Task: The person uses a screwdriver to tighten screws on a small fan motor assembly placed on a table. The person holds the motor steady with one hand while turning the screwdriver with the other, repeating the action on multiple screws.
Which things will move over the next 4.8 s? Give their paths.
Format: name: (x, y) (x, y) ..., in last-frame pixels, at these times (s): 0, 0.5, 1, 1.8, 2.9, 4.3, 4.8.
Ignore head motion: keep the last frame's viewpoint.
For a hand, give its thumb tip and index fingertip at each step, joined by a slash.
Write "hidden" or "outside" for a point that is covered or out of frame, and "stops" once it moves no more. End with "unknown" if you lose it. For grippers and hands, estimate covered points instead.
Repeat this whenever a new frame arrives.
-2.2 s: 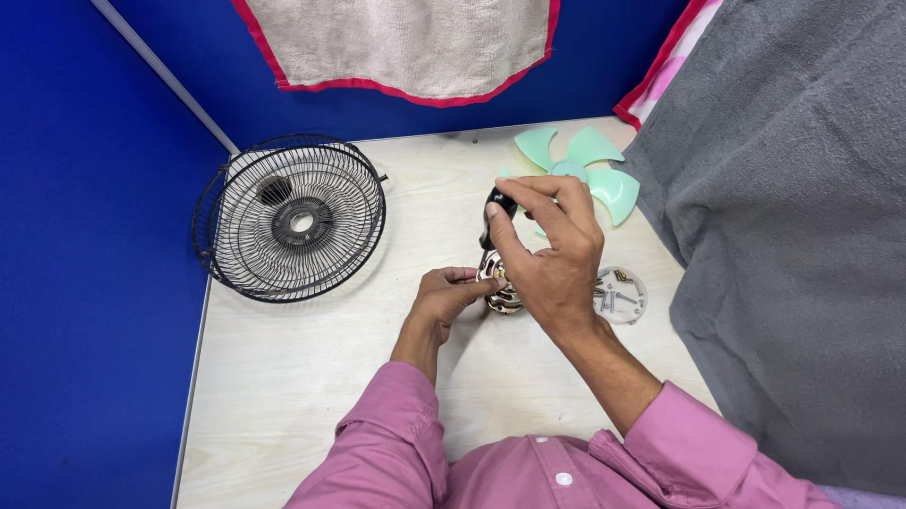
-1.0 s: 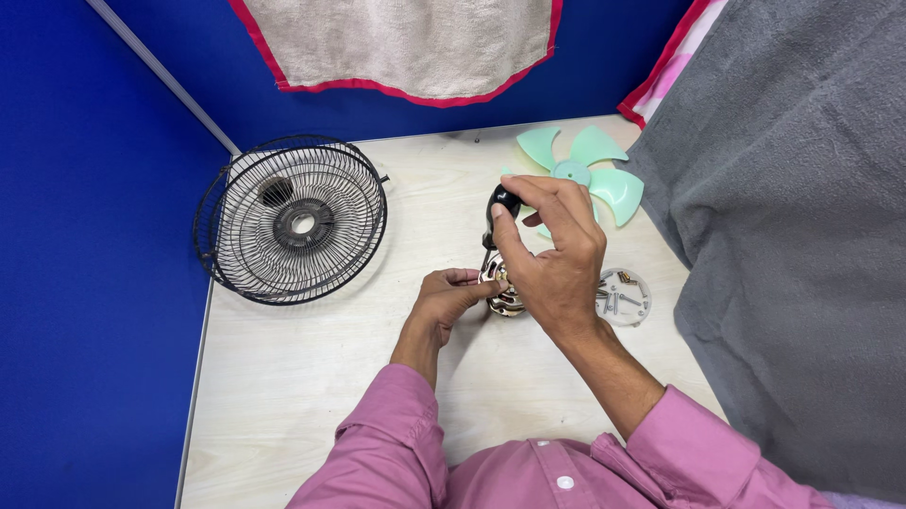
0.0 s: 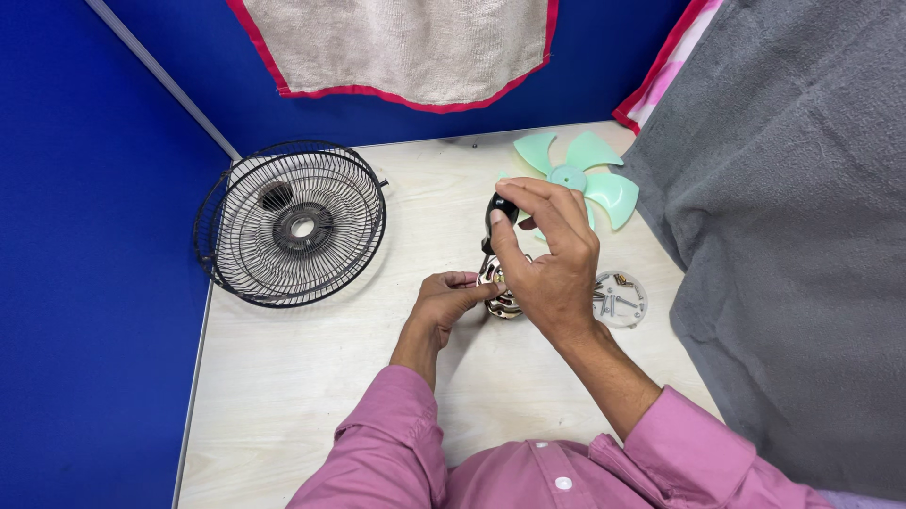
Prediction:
right hand: (497, 215)/(498, 189) (483, 228)/(495, 193) (488, 221)/(496, 194) (492, 223)/(504, 196) (496, 229)/(494, 195) (486, 228)/(494, 194) (482, 241)/(491, 206)

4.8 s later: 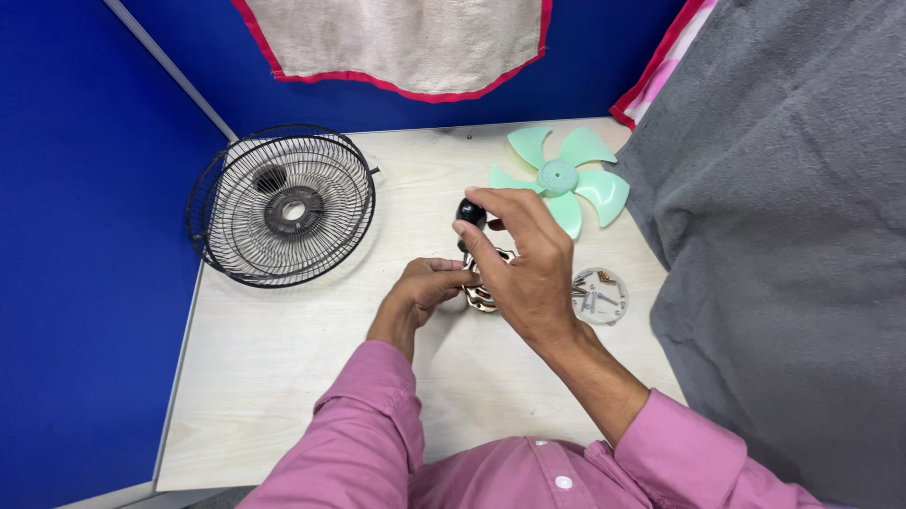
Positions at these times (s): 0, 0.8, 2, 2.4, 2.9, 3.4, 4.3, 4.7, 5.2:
right hand: (460, 230)/(469, 196) (471, 219)/(486, 185) (470, 228)/(477, 192) (469, 224)/(477, 189) (480, 223)/(483, 187) (495, 218)/(497, 183) (479, 216)/(492, 184) (472, 221)/(484, 186) (477, 215)/(487, 186)

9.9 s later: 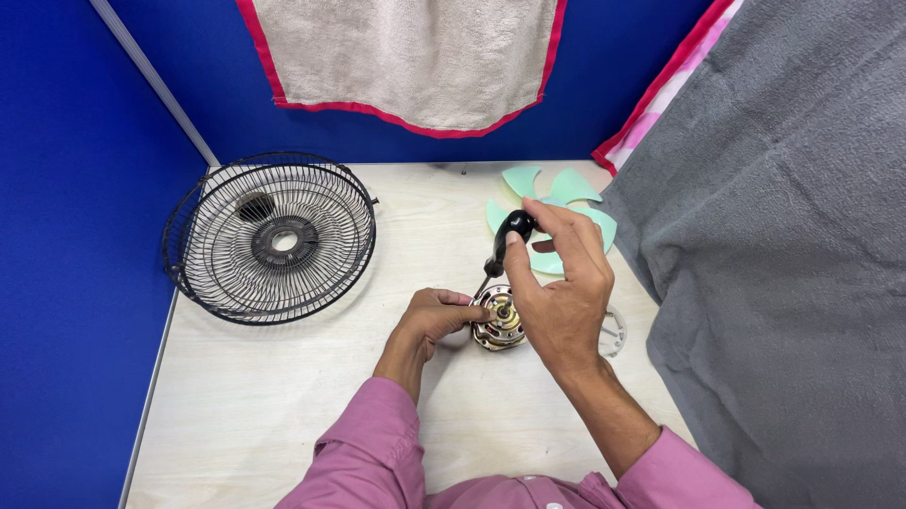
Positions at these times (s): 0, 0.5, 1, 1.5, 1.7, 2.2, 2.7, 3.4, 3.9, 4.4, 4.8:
left hand: (490, 319)/(473, 308) (490, 317)/(474, 306) (489, 317)/(472, 306) (489, 316)/(471, 302) (489, 314)/(471, 301) (487, 315)/(457, 288) (488, 314)/(473, 299) stops
right hand: (511, 239)/(522, 204) (512, 242)/(517, 210) (502, 248)/(517, 219) (504, 244)/(520, 213) (507, 241)/(518, 215) (507, 243)/(521, 213) (505, 248)/(512, 212) (495, 251)/(510, 223) (496, 251)/(510, 221) (503, 246)/(514, 214) (511, 245)/(517, 211)

